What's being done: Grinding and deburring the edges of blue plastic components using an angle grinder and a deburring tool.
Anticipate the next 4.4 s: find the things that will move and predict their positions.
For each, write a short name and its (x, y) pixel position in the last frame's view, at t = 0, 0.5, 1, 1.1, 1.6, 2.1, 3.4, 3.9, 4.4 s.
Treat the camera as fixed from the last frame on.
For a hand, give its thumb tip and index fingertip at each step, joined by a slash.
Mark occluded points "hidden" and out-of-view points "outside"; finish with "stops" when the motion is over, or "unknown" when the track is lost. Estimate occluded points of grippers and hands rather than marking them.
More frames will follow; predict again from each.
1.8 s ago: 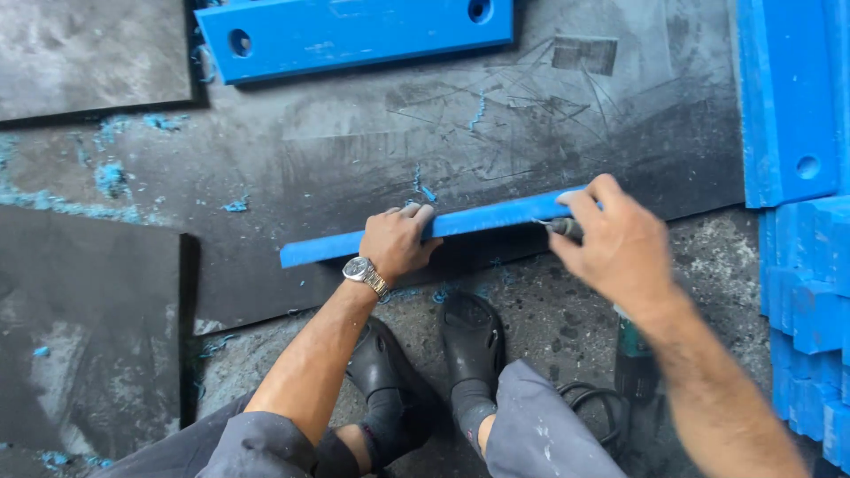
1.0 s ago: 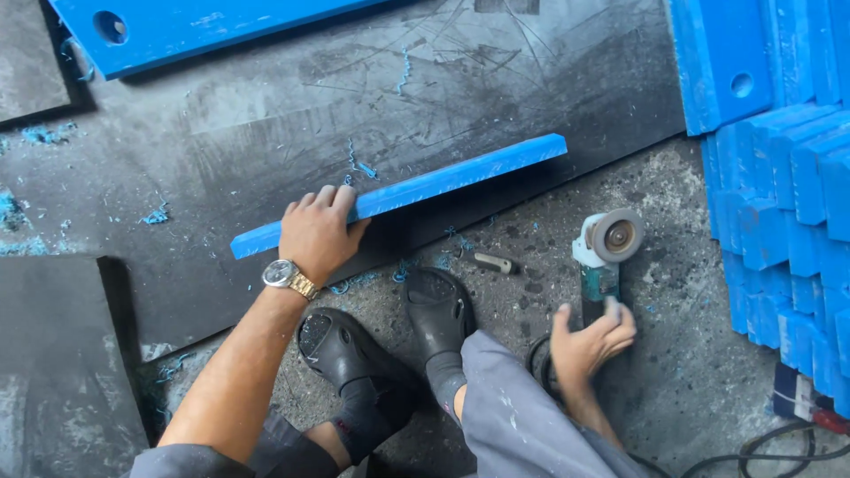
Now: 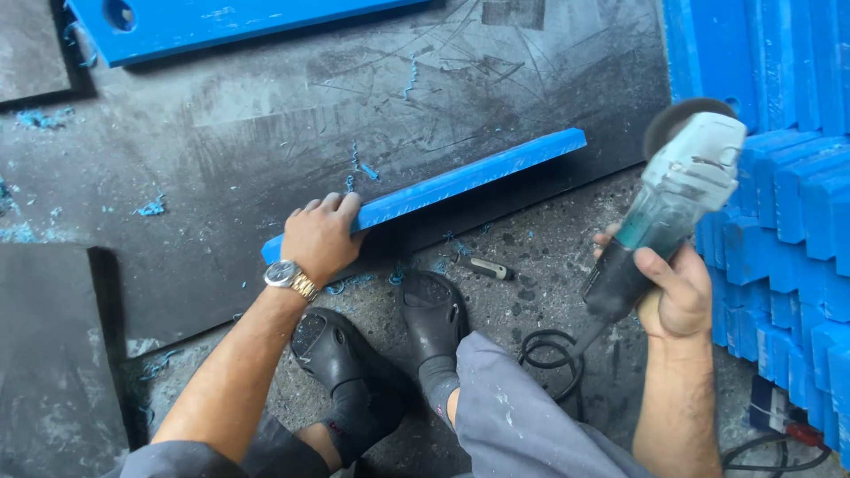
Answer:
angle grinder: (661, 215) (641, 197) (632, 193) (632, 196) (597, 206) (606, 219) (457, 258) (454, 261) (637, 210)
left hand: (361, 229)/(354, 207) (373, 224)/(358, 206) (374, 226)/(360, 206) (376, 224)/(362, 208) (374, 226)/(362, 209) (372, 233)/(360, 214) (322, 238)/(327, 220) (328, 239)/(333, 218) (338, 242)/(334, 225)
right hand: (647, 255)/(634, 210) (613, 210)/(624, 201) (605, 213)/(619, 202) (604, 214)/(619, 200) (569, 233)/(591, 205) (591, 255)/(613, 217) (473, 304)/(503, 224) (471, 300)/(506, 224) (611, 233)/(662, 177)

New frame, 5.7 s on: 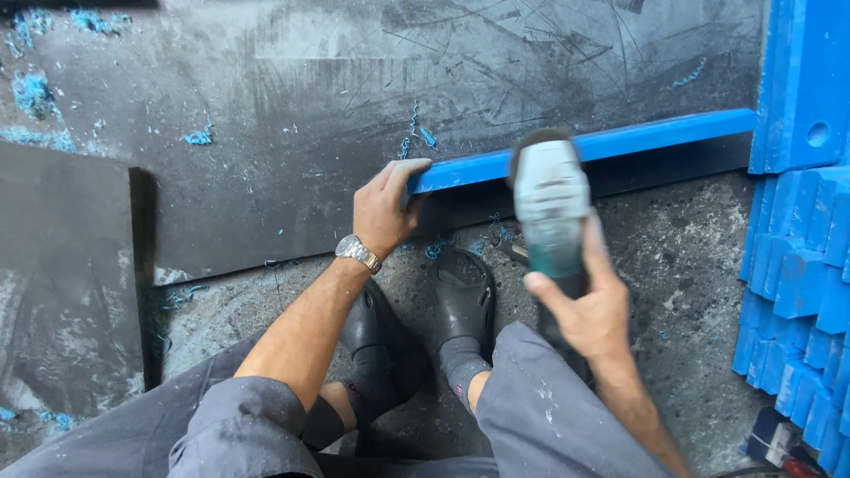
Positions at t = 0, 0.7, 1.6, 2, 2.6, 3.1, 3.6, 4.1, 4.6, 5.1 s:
blue plastic board with two holes: (587, 146) (572, 152) (567, 157) (575, 150) (572, 147) (573, 147) (590, 148) (591, 143) (592, 117) outside
angle grinder: (554, 236) (464, 249) (500, 248) (573, 246) (500, 245) (499, 245) (697, 225) (681, 216) (785, 248) outside
left hand: (422, 193)/(427, 161) (416, 190)/(410, 161) (417, 192)/(412, 164) (416, 189)/(414, 160) (411, 188)/(398, 159) (408, 187)/(397, 159) (435, 191)/(435, 163) (434, 185)/(441, 160) (457, 139)/(429, 85) unknown
right hand: (533, 277)/(592, 210) (461, 300)/(496, 217) (488, 296)/(529, 219) (555, 290)/(601, 222) (497, 297)/(528, 210) (495, 290)/(521, 209) (678, 244)/(724, 187) (669, 244)/(710, 183) (764, 273)/(817, 218) outside

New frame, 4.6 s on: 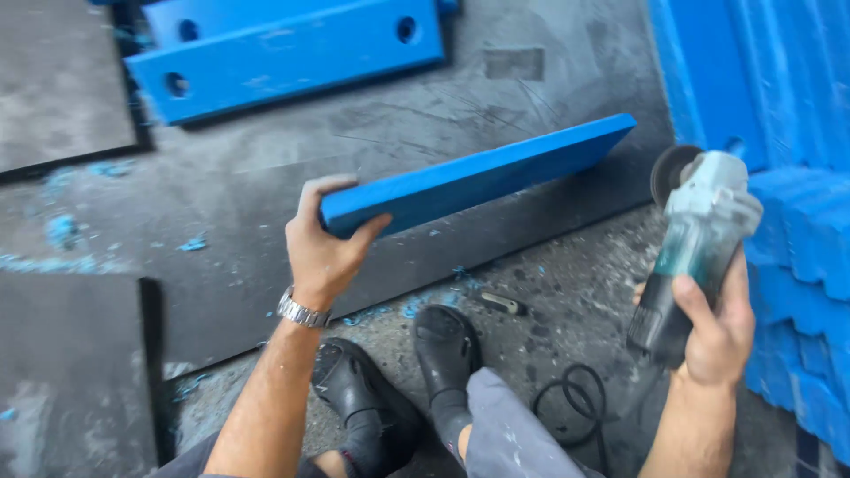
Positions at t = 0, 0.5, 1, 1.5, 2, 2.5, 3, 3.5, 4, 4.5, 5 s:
blue plastic board with two holes: (485, 178) (602, 287) (555, 335) (537, 320) (510, 310) (480, 296) (480, 296) (490, 311) (512, 313) (538, 313) (537, 320)
angle grinder: (691, 252) (800, 433) outside outside outside outside outside outside outside outside outside
left hand: (384, 215)/(350, 181) (636, 309)/(710, 245) (545, 367)/(604, 337) (537, 358)/(590, 331) (556, 377)/(592, 338) (556, 370)/(563, 322) (563, 384)/(571, 337) (553, 370)/(571, 336) (530, 356)/(561, 340) (573, 371)/(602, 347) (555, 361)/(581, 331)
right hand: (674, 278)/(713, 222) outside outside outside outside outside outside outside outside outside/(750, 463) outside

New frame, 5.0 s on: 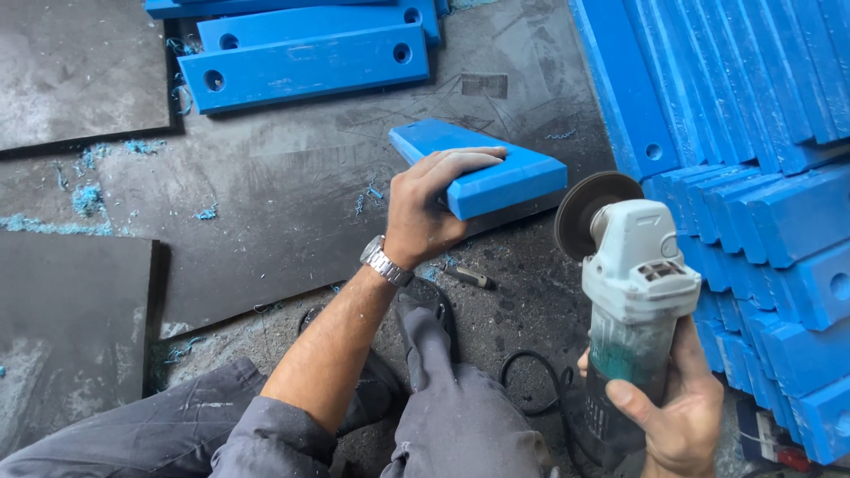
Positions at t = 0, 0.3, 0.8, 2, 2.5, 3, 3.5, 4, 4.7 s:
blue plastic board with two holes: (478, 165) (481, 166) (489, 166) (496, 154) (470, 192) (477, 198) (476, 198) (437, 195) (404, 186)
angle grinder: (630, 323) (629, 312) (610, 348) (649, 306) (677, 351) (622, 414) (672, 373) (638, 350) (586, 303)
left hand: (493, 200)/(496, 160) (497, 199)/(497, 163) (515, 213)/(519, 176) (468, 159)/(464, 123) (492, 246)/(510, 207) (520, 266)/(530, 225) (513, 262)/(525, 228) (438, 249)/(452, 217) (430, 214)/(442, 180)
right hand: (608, 381)/(657, 285) (603, 372)/(654, 278) (613, 418)/(646, 313) (650, 336)/(669, 282) (677, 411)/(690, 329) (640, 475)/(657, 382) (673, 420)/(690, 344) (643, 372)/(631, 351) (582, 325)/(583, 307)

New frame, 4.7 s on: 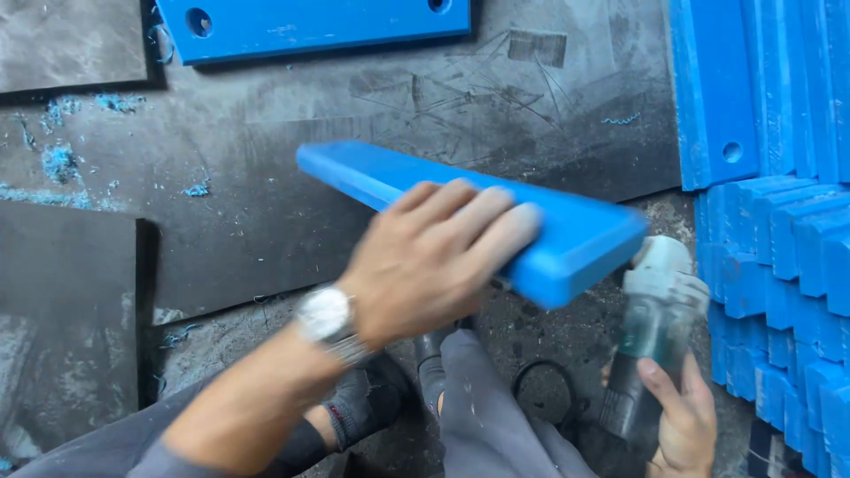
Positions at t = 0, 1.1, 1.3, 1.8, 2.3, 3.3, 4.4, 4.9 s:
blue plastic board with two holes: (465, 206) (438, 202) (438, 210) (443, 207) (438, 213) (444, 213) (450, 206) (433, 210)
angle grinder: (651, 335) (632, 288) (626, 261) (616, 246) (603, 244) (606, 258) (508, 254) (577, 250)
left hand: (498, 252)/(528, 212) (406, 217)/(403, 194) (410, 227)/(401, 206) (415, 224)/(406, 203) (408, 225)/(399, 209) (368, 234)/(357, 214) (345, 229)/(339, 214) (334, 230)/(328, 219)
right hand: (643, 365)/(643, 333) (606, 317)/(643, 276) (600, 287)/(650, 240) (593, 273)/(643, 228) (579, 269)/(630, 224) (586, 281)/(631, 237) (489, 288)/(536, 233) (555, 276)/(598, 235)

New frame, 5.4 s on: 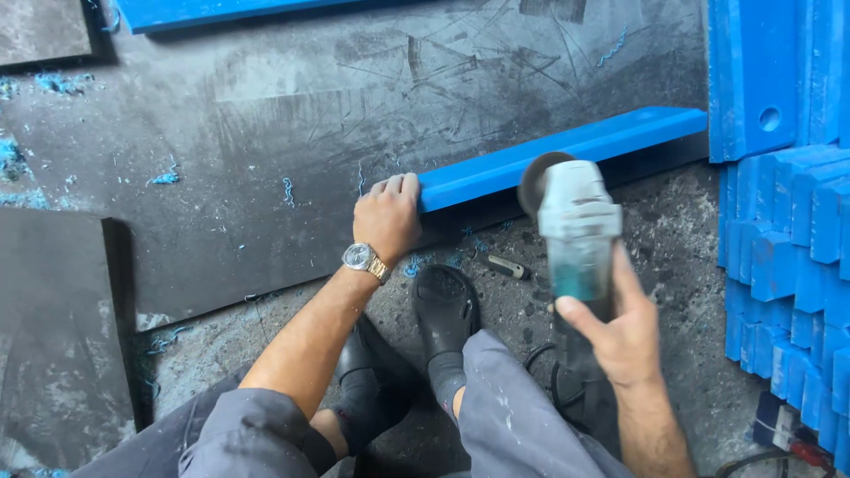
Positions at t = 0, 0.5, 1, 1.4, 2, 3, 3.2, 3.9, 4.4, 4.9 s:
blue plastic board with two holes: (542, 157) (547, 154) (545, 148) (544, 160) (538, 156) (529, 160) (531, 160) (546, 162) (549, 172) outside
angle grinder: (578, 259) (577, 246) (696, 227) (538, 242) (507, 245) (460, 255) (480, 272) (591, 252) (709, 336) outside
left hand: (410, 201)/(410, 191) (415, 193)/(415, 185) (408, 199)/(404, 176) (397, 212)/(394, 182) (390, 210)/(388, 181) (392, 210)/(388, 181) (394, 211)/(390, 182) (401, 207)/(399, 179) (486, 206)/(445, 135) outside
right hand: (562, 299)/(604, 231) (566, 287)/(603, 218) (671, 250)/(718, 196) (520, 281)/(571, 215) (487, 294)/(533, 226) (447, 305)/(481, 227) (471, 323)/(508, 243) (564, 280)/(610, 218) (666, 378)/(673, 323) outside

